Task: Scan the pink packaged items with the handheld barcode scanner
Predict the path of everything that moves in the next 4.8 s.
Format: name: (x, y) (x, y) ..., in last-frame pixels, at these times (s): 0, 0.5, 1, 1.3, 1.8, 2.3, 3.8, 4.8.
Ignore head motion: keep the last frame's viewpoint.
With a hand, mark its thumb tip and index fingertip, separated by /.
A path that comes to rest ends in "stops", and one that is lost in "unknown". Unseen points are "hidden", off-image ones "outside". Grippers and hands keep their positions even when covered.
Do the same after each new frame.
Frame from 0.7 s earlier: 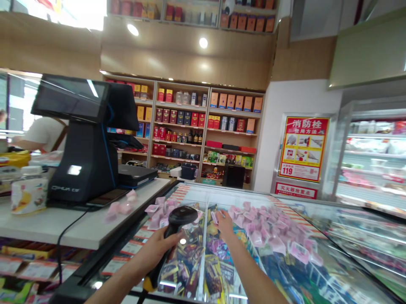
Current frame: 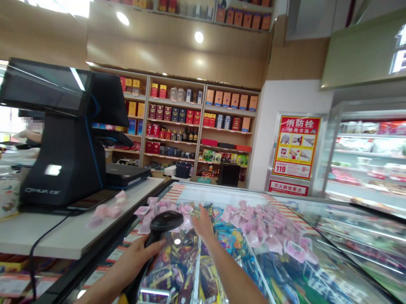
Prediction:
black handheld barcode scanner: (160, 230) (176, 233) (188, 234) (187, 232) (184, 228) (152, 225) (188, 233) (160, 224)
small pink jelly cup: hidden (234, 220) (227, 215) (222, 214) (217, 216) (196, 219) hidden hidden
small pink jelly cup: hidden hidden hidden hidden hidden hidden (220, 214) (202, 220)
left hand: (169, 238)/(159, 255) (184, 241)/(176, 256) (197, 244)/(190, 257) (195, 242)/(186, 257) (191, 239)/(182, 258) (162, 231)/(154, 248) (195, 243)/(185, 258) (170, 229)/(161, 247)
right hand: (197, 217)/(200, 206) (236, 223)/(236, 217) (231, 214)/(231, 212) (227, 213)/(227, 212) (223, 214)/(223, 213) (198, 221)/(197, 216) (227, 214)/(227, 210) (206, 216)/(205, 213)

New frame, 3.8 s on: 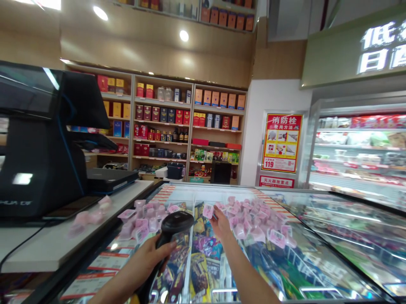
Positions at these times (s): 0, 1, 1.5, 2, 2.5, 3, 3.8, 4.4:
black handheld barcode scanner: (171, 231) (143, 225) (146, 225) (161, 230) (172, 231) (154, 225) (155, 222) (164, 230)
small pink jelly cup: (208, 211) (191, 219) hidden hidden hidden hidden hidden hidden
small pink jelly cup: hidden hidden hidden (216, 208) (205, 216) (197, 218) hidden hidden
left hand: (177, 240)/(168, 256) (152, 229)/(143, 248) (154, 233)/(146, 248) (169, 240)/(162, 253) (179, 240)/(171, 253) (162, 235)/(155, 250) (163, 228)/(155, 245) (170, 239)/(164, 253)
right hand: (214, 210)/(214, 207) (195, 215)/(194, 212) (185, 214)/(187, 204) (216, 214)/(217, 204) (209, 221)/(210, 205) (198, 224)/(202, 208) (209, 208)/(209, 197) (211, 206)/(208, 206)

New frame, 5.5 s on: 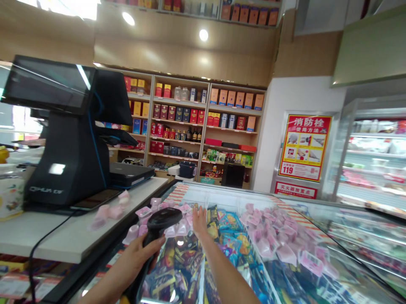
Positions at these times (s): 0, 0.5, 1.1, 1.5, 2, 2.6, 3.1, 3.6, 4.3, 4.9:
black handheld barcode scanner: (158, 226) (170, 231) (190, 245) (187, 242) (190, 242) (159, 237) (184, 243) (194, 245) (179, 231) (177, 231)
small pink jelly cup: hidden hidden hidden (237, 231) (222, 218) (197, 222) hidden hidden hidden hidden
small pink jelly cup: hidden hidden hidden hidden hidden hidden hidden (241, 223) (222, 219) hidden
left hand: (166, 236)/(157, 256) (179, 243)/(169, 264) (200, 258)/(194, 273) (197, 258)/(190, 271) (200, 256)/(190, 271) (169, 248)/(157, 266) (193, 257)/(184, 273) (204, 260)/(195, 270) (188, 244)/(179, 260) (187, 242)/(176, 258)
right hand: (193, 212)/(193, 207) (205, 210)/(209, 203) (251, 241)/(252, 226) (245, 231)/(241, 226) (229, 219)/(227, 218) (203, 222)/(199, 221) (247, 235)/(247, 226) (248, 222)/(244, 217) (227, 219)/(224, 214) (213, 214)/(212, 207)

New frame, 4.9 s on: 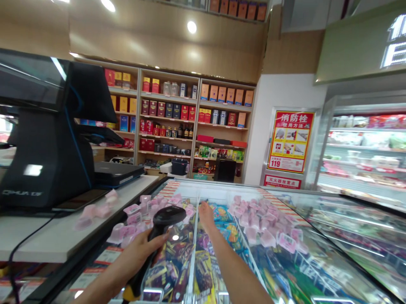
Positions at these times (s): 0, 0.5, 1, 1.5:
black handheld barcode scanner: (163, 224) (171, 225) (178, 226) (180, 225)
small pink jelly cup: hidden hidden (221, 209) (211, 210)
right hand: (202, 208)/(202, 202) (241, 218)/(240, 214) (228, 207)/(224, 210) (218, 210)/(216, 209)

